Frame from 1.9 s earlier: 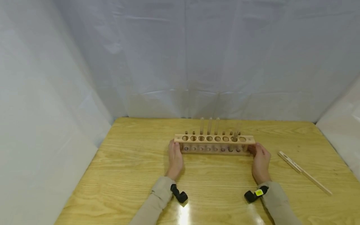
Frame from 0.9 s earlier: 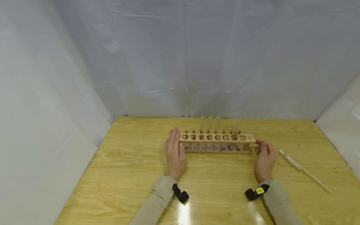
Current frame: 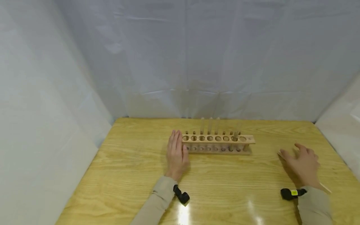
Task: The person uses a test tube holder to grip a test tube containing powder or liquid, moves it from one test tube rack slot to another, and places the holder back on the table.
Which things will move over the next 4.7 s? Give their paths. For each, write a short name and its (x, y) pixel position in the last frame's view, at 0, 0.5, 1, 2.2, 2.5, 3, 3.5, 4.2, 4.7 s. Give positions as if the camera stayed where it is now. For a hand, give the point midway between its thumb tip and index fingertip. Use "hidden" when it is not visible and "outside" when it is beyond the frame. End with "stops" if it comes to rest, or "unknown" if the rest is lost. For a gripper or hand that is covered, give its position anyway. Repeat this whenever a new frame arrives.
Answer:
wooden test tube holder clamp: (322, 185) (294, 161) (298, 157) (302, 143) (295, 139) (276, 134) (266, 129) (258, 130) (257, 130)
right hand: (281, 146) (282, 156) (282, 153) (283, 139) (278, 134) (261, 134) (250, 129) (245, 129) (245, 130)

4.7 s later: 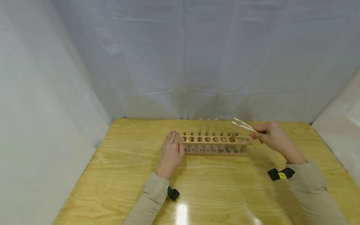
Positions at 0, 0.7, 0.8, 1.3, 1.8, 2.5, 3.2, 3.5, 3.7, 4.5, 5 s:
wooden test tube holder clamp: (254, 131) (251, 135) (251, 137) (249, 142) (249, 142) (254, 135) (267, 130) (267, 133) (264, 134) (255, 142) (254, 141)
glass test tube with contents: (232, 139) (232, 139) (232, 139) (232, 139) (232, 140) (235, 134) (246, 128) (247, 132) (245, 133) (240, 141) (239, 139)
right hand: (243, 131) (241, 135) (240, 137) (239, 141) (238, 142) (242, 136) (254, 131) (255, 134) (253, 135) (245, 141) (245, 140)

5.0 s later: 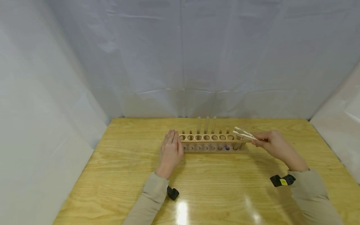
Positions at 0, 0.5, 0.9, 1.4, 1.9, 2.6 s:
wooden test tube holder clamp: (254, 138) (257, 132) (264, 128) (279, 133) (280, 151) (277, 156)
right hand: (244, 137) (247, 132) (252, 126) (264, 131) (267, 147) (266, 152)

